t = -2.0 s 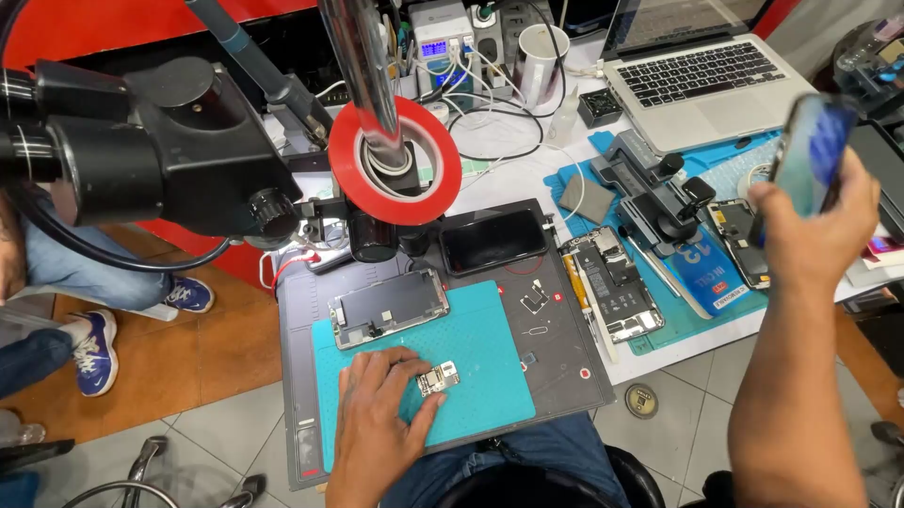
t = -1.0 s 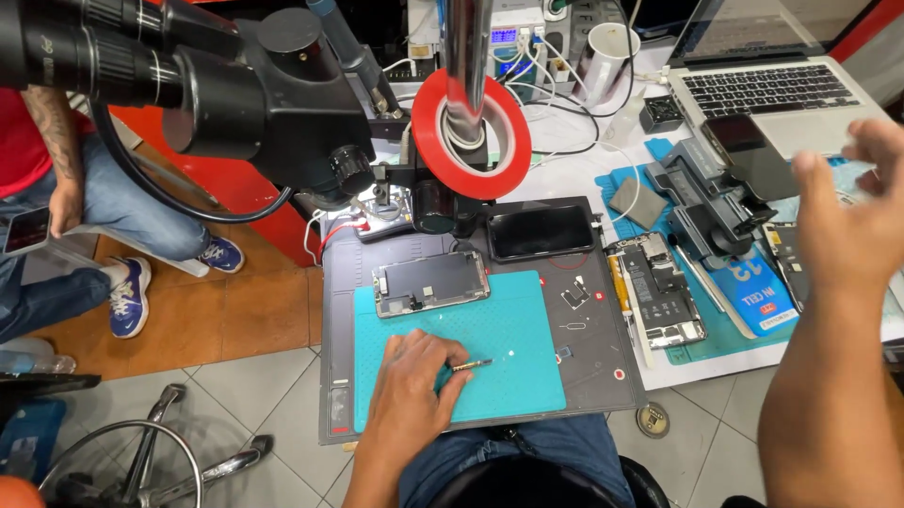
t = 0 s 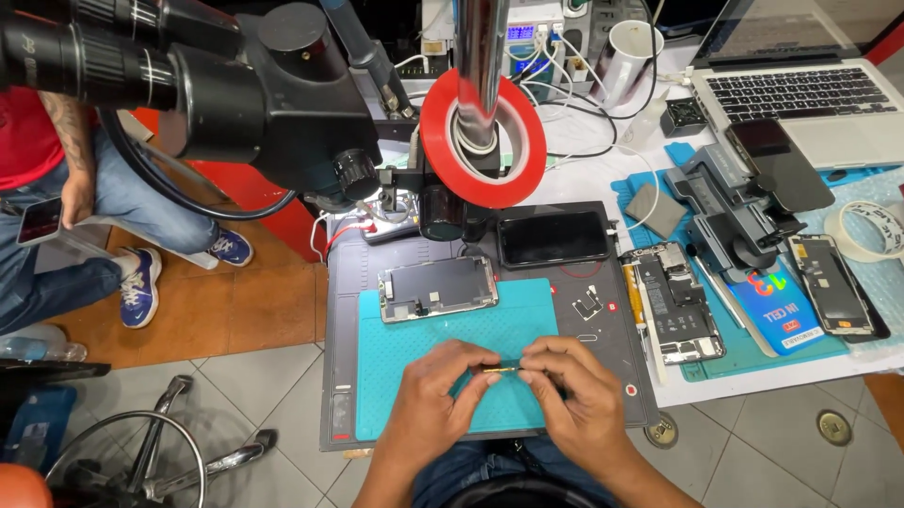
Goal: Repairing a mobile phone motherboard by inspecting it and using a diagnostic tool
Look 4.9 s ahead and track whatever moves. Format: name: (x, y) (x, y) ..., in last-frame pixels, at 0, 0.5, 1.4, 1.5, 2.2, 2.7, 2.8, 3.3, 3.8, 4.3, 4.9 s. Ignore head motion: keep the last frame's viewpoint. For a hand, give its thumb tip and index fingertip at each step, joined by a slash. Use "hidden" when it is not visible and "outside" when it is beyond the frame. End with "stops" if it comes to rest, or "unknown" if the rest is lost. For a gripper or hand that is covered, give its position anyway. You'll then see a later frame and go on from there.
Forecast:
left hand: (500, 374)/(500, 360) (496, 366)/(502, 353) (486, 364)/(491, 334) (483, 363)/(494, 340) (492, 368)/(497, 341) (492, 366)/(496, 341) (494, 366)/(497, 343) (493, 365)/(498, 350) stops
right hand: (526, 372)/(523, 365) (522, 368)/(517, 359) (509, 375)/(513, 344) (510, 375)/(513, 344) (513, 375)/(516, 345) (514, 372)/(514, 341) (514, 373)/(514, 344) (516, 373)/(512, 357) stops

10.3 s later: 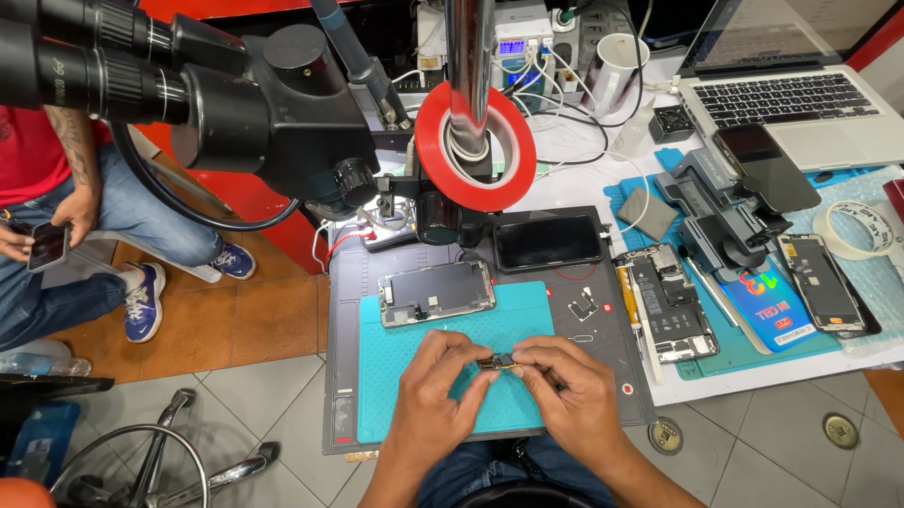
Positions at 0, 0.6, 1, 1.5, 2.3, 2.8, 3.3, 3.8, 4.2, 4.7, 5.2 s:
left hand: (495, 370)/(489, 350) (494, 376)/(477, 340) (501, 383)/(481, 344) (501, 384)/(481, 342) (505, 386)/(481, 341) (502, 385)/(481, 341) (495, 385)/(484, 358) (491, 377)/(493, 344) stops
right hand: (519, 367)/(514, 358) (509, 381)/(523, 343) (505, 378)/(496, 361) (500, 385)/(495, 369) (504, 381)/(496, 369) (503, 380)/(495, 368) (502, 385)/(506, 349) (505, 383)/(513, 358) stops

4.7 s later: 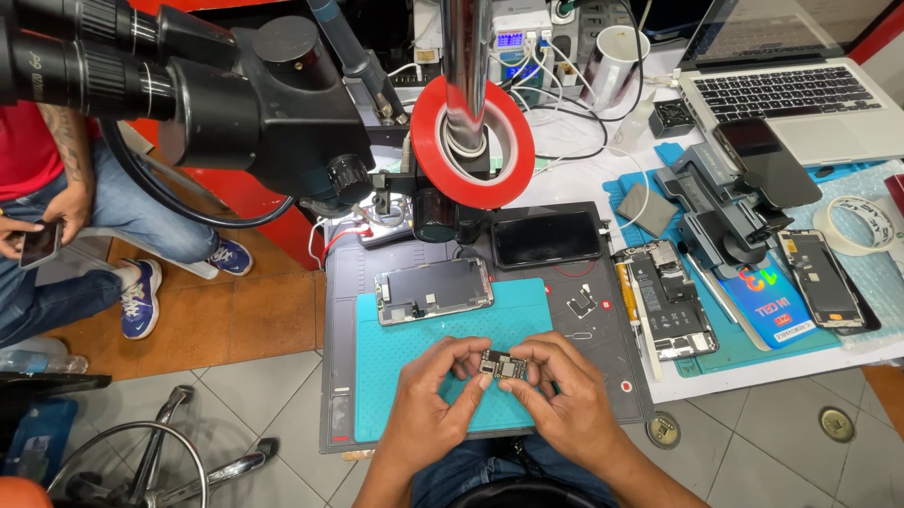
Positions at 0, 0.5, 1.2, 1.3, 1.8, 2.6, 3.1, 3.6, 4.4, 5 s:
detached phone display panel: (434, 291) (434, 291) (434, 291) (434, 291) (434, 291) (434, 291) (434, 291) (437, 296) (619, 370) (704, 308)
left hand: (489, 374)/(493, 345) (491, 378)/(493, 347) (496, 377)/(492, 351) (497, 374)/(491, 349) (496, 371)/(487, 331) (494, 373)/(491, 351) (428, 348)/(409, 282) (414, 332)/(408, 273) (543, 405)/(592, 337) (542, 436)/(533, 355)
right hand: (504, 381)/(511, 356) (504, 381)/(509, 357) (507, 379)/(508, 352) (507, 376)/(506, 349) (503, 371)/(501, 338) (507, 373)/(492, 345) (499, 378)/(496, 348) (519, 378)/(524, 359) (610, 420)/(637, 333) (731, 329)/(716, 294)

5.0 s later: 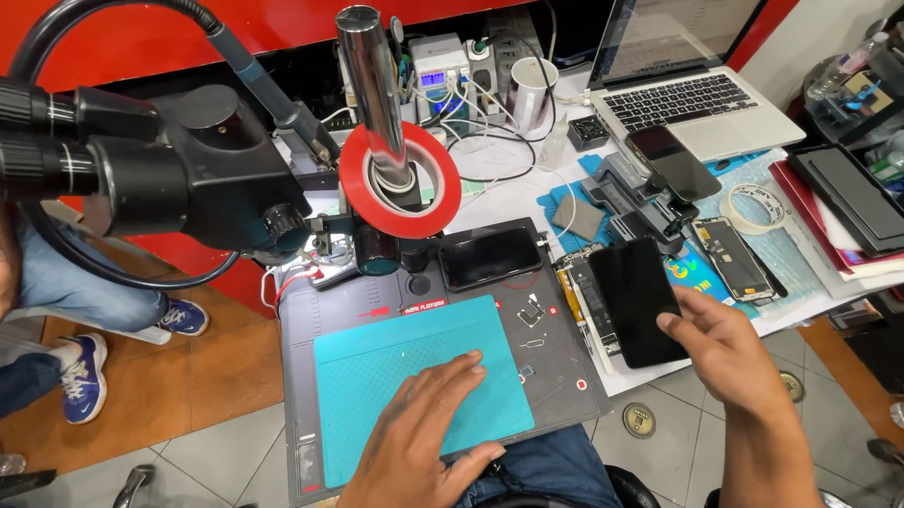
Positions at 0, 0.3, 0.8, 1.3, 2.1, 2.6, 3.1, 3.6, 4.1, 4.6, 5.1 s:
detached phone display panel: (637, 302) (630, 291) (677, 297) (665, 278) (601, 281) (627, 266) (657, 262) (569, 314) (534, 349) (579, 350) (575, 355)
open phone housing with battery: (589, 296) (589, 296) (589, 296) (589, 296) (589, 296) (592, 295) (614, 292) (518, 352) (513, 352) (516, 355) (519, 360)
left hand: (501, 446)/(483, 370) (502, 443)/(479, 381) (498, 429)/(480, 393) (510, 429)/(494, 390) (441, 410)/(419, 382) (443, 410)/(422, 382) (441, 406)/(419, 380) (517, 365)/(544, 361) (502, 368)/(528, 373) (489, 360)/(527, 355) (492, 362)/(524, 350)
right hand: (662, 317)/(645, 287) (655, 301)/(651, 275) (684, 304)/(654, 280) (656, 315)/(670, 271) (576, 304)/(627, 271) (594, 289)/(657, 254) (622, 280)/(690, 253) (542, 351)/(578, 288) (516, 393)/(544, 309) (576, 396)/(568, 319) (569, 388)/(550, 324)

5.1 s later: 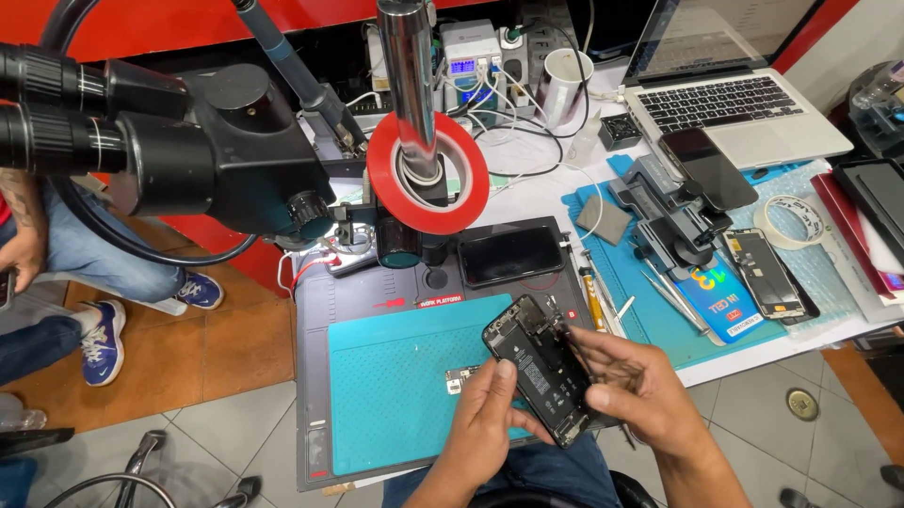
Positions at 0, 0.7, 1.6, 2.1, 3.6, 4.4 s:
detached phone display panel: (596, 364) (551, 358) (609, 199) hidden (486, 171) (486, 171)
open phone housing with battery: (542, 368) (545, 364) (606, 205) hidden (486, 175) (486, 175)
black smartphone with white charging cable: (510, 255) (510, 255) (510, 255) (510, 255) (512, 256) (719, 88)
left hand: (510, 364)/(542, 354) (522, 374)/(540, 396) (410, 383)/(402, 351) (418, 391)/(415, 371) (473, 394)/(457, 360) (473, 398)/(457, 363)
right hand: (588, 397)/(571, 329) (527, 400)/(569, 320) (592, 236)/(606, 166) (469, 189)/(485, 179) (528, 282)/(499, 231) (707, 75)/(758, 70)

